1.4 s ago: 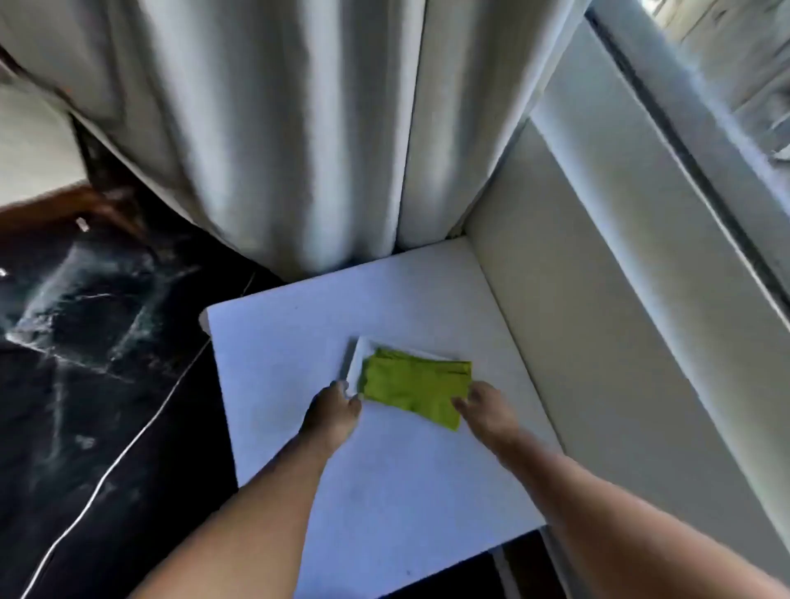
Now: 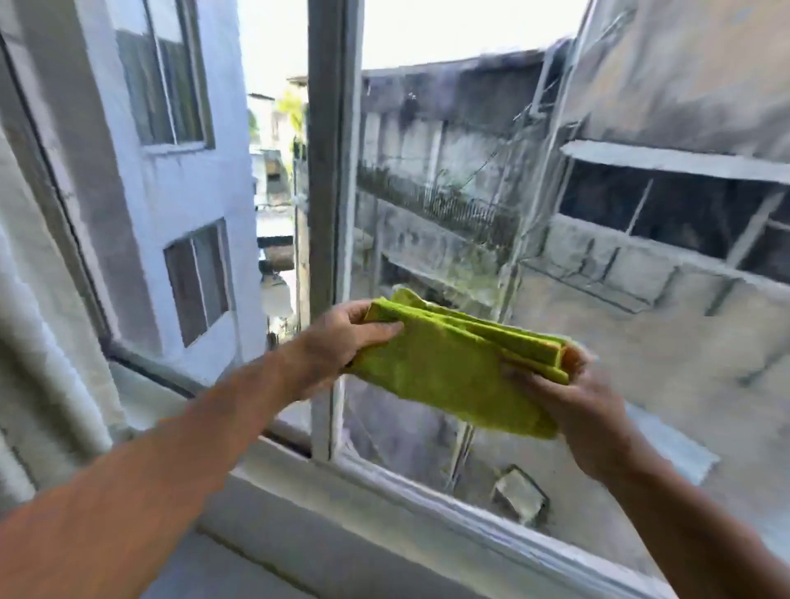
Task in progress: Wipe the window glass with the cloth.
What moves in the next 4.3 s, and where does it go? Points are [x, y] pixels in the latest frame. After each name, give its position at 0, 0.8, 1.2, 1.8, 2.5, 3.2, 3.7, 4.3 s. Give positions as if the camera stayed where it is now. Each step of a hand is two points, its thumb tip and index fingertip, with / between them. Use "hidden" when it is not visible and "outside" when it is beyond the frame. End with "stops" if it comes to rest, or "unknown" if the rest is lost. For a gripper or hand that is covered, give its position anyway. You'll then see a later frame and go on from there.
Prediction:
green cleaning cloth: [459, 366] outside outside outside outside [680, 169] outside outside
left hand: [402, 336]/[410, 329] outside outside outside outside outside outside outside
right hand: [503, 380]/[511, 361] outside outside outside outside [626, 190]/[623, 113] [723, 157]/[773, 65] outside

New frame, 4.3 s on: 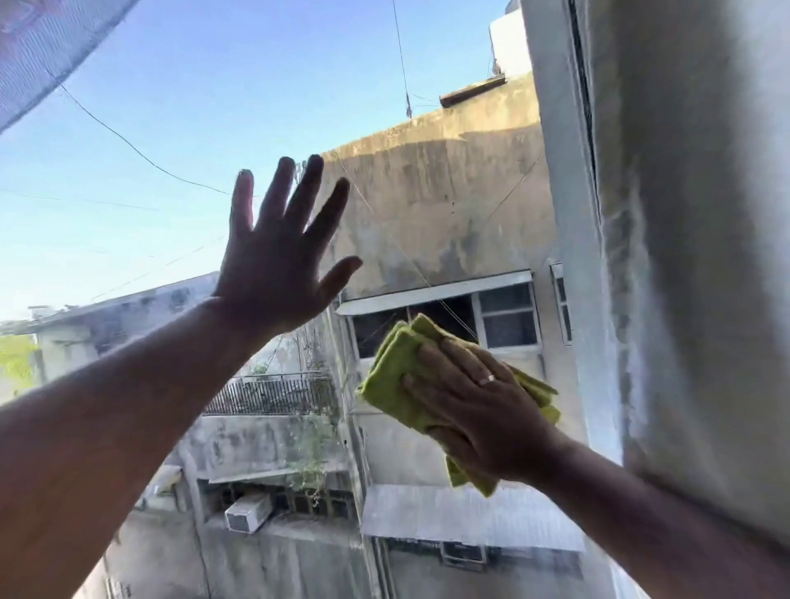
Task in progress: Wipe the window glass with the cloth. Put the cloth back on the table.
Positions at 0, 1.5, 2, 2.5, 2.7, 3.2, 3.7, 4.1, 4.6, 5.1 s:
green cleaning cloth: [452, 398] [371, 477] [383, 441] [456, 370] [462, 323] [486, 321] [388, 476] outside hidden hidden
left hand: [356, 256]/[334, 181] [281, 241]/[269, 184] [281, 238]/[268, 180] [288, 239]/[274, 180] [287, 240]/[276, 182] [278, 243]/[269, 187] [319, 481]/[274, 472] outside/[75, 586] unknown
right hand: [425, 418]/[407, 370] [345, 506]/[310, 477] [361, 457]/[320, 430] [423, 376]/[419, 323] [425, 314]/[450, 263] [446, 321]/[453, 272] [373, 501]/[341, 454] outside unknown

